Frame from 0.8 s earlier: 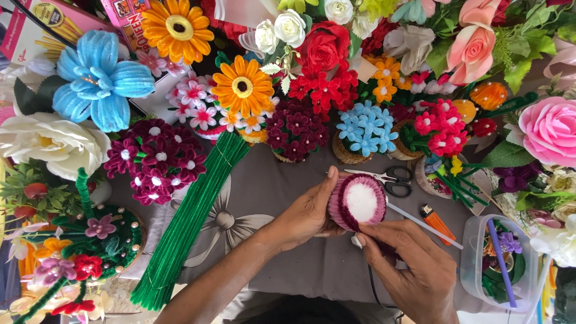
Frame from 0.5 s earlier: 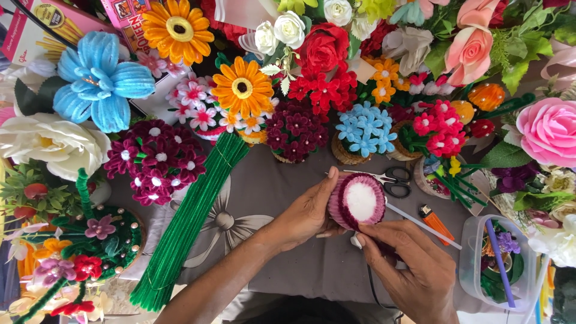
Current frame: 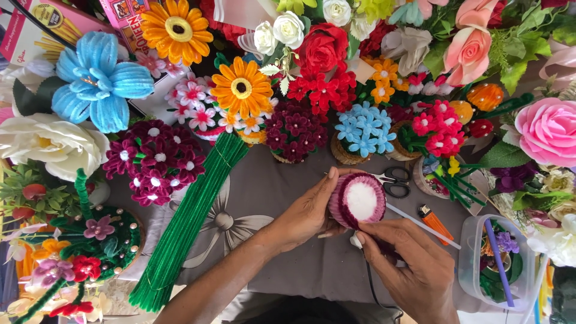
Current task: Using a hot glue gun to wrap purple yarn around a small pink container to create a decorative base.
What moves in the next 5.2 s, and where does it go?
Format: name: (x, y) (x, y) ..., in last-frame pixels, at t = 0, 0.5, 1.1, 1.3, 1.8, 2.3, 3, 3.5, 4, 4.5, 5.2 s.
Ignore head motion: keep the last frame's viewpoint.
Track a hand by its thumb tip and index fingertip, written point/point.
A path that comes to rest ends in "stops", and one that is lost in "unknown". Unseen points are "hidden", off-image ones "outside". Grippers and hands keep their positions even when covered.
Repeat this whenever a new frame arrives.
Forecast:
small pink ribbed container: (357, 201) (356, 193) (363, 195) stops
dark purple fuzzy yarn strand: (356, 225) (378, 226) (389, 221) (378, 220) (369, 220) (363, 216) (361, 210) (360, 210) (363, 210) (366, 209) (358, 209)
left hand: (336, 170)/(365, 176) (341, 187)/(357, 173) (364, 229)/(355, 170) (365, 226)/(362, 161) (364, 225)/(361, 167) (364, 224)/(362, 168) (366, 225)/(364, 170) (365, 225)/(364, 173) (365, 221)/(361, 170) (369, 224)/(370, 167) (353, 190)/(367, 162)
right hand: (361, 238)/(363, 227) (389, 241)/(395, 228) (387, 228)/(401, 218) (378, 227)/(387, 219) (369, 227)/(377, 217) (368, 229)/(373, 216) (365, 225)/(369, 204) (364, 228)/(367, 206) (369, 228)/(379, 204) (373, 225)/(372, 206) (366, 224)/(364, 205)

